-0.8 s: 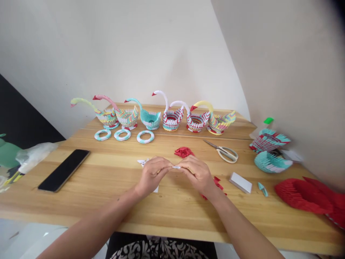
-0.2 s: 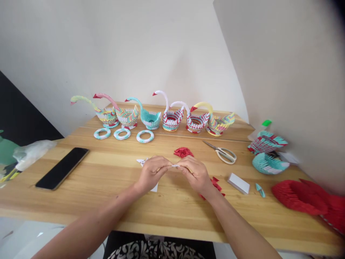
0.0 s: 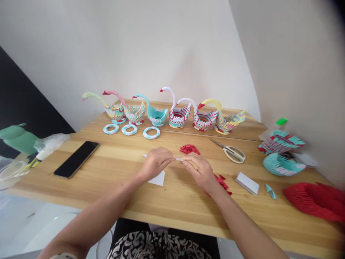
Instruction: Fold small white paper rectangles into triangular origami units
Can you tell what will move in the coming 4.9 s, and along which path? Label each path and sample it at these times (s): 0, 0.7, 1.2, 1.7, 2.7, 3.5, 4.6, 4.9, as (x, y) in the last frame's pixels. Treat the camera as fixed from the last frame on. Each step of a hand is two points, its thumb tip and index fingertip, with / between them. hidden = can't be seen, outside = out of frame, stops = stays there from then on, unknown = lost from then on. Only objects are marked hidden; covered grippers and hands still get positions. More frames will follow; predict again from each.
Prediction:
folded white paper triangle: (178, 159) (145, 153) (142, 151) stops
small white paper rectangle: (157, 178) (157, 178) (153, 174) (169, 158) (172, 160) stops
left hand: (173, 157)/(173, 160) (145, 151)/(145, 152) (166, 152)/(166, 158) (167, 155)/(164, 161) (170, 162)/(170, 162) (170, 162)/(171, 163) (170, 161)/(165, 167) (170, 161)/(165, 167)
right hand: (184, 162)/(179, 161) (156, 186)/(153, 177) (162, 172)/(158, 173) (180, 159)/(178, 148) (179, 160)/(178, 153) (178, 160)/(177, 156) (178, 161)/(175, 157) (178, 161)/(175, 157)

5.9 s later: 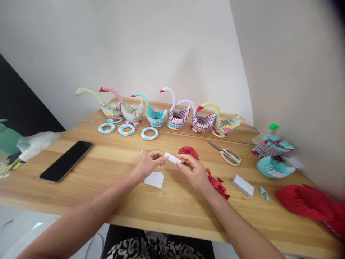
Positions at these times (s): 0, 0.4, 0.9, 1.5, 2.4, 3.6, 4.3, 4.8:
small white paper rectangle: (172, 158) (173, 157) (175, 157) (180, 159) (178, 160) (180, 164) (179, 158) (176, 158)
left hand: (169, 157)/(165, 162) (170, 157)/(167, 162) (175, 156)/(171, 163) (174, 162)/(174, 169) (180, 163)/(175, 162) (179, 165)/(177, 170) (177, 158)/(177, 158) (175, 156)/(177, 157)
right hand: (178, 164)/(176, 157) (178, 163)/(176, 156) (187, 160)/(183, 151) (182, 161)/(180, 162) (180, 161)/(180, 162) (184, 162)/(183, 166) (185, 161)/(183, 154) (184, 164)/(179, 165)

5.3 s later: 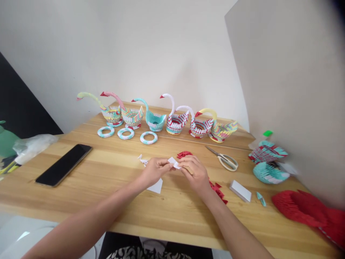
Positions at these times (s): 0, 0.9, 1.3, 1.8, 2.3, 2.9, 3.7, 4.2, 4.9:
small white paper rectangle: (174, 163) (176, 163) (176, 163) (176, 168) (173, 169) (173, 169) (175, 170) (175, 170) (176, 164)

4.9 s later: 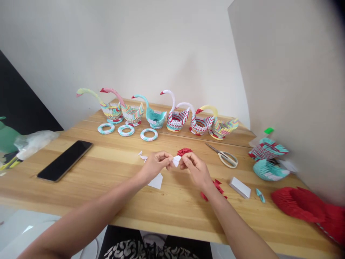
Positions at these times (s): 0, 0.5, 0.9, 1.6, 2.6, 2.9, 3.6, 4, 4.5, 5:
left hand: (174, 159)/(173, 163) (177, 163)/(173, 165) (177, 162)/(173, 166) (177, 165)/(174, 168) (174, 166)/(174, 168) (177, 166)/(176, 170) (178, 167)/(175, 172) (176, 168)/(174, 173) (175, 161)/(174, 165) (177, 160)/(174, 166)
right hand: (183, 158)/(181, 163) (180, 160)/(180, 163) (180, 160)/(181, 164) (183, 158)/(179, 154) (180, 161)/(183, 166) (179, 161)/(182, 167) (179, 162)/(177, 155) (179, 162)/(178, 164) (182, 159)/(179, 160) (180, 164)/(177, 162)

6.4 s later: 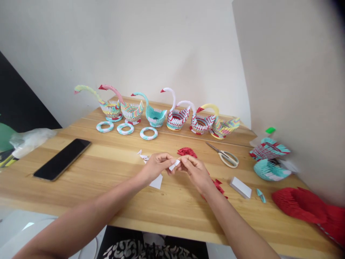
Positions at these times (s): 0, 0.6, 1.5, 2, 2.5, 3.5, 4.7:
small white paper rectangle: (175, 165) (175, 165) (172, 166) (173, 168) (175, 164) (178, 164) (182, 164)
left hand: (179, 161)/(175, 167) (179, 161)/(176, 168) (178, 161)/(173, 167) (180, 166)/(175, 170) stops
right hand: (181, 160)/(178, 166) (180, 162)/(180, 168) (182, 165)/(177, 163) (182, 166)/(175, 168) (180, 164)/(179, 165) (180, 162)/(180, 166) (184, 159)/(187, 169)

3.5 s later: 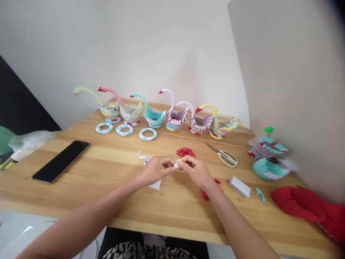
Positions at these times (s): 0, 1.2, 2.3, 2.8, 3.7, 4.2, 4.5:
left hand: (175, 168)/(175, 171) (177, 167)/(174, 169) (174, 165)/(174, 171) (176, 166)/(174, 168) (176, 166)/(176, 168) (175, 161)/(171, 165) (175, 161)/(171, 164)
right hand: (178, 163)/(179, 166) (182, 159)/(185, 169) (179, 162)/(182, 170) (179, 164)/(181, 170) (179, 162)/(179, 167) (184, 158)/(179, 162) (181, 160)/(180, 164)

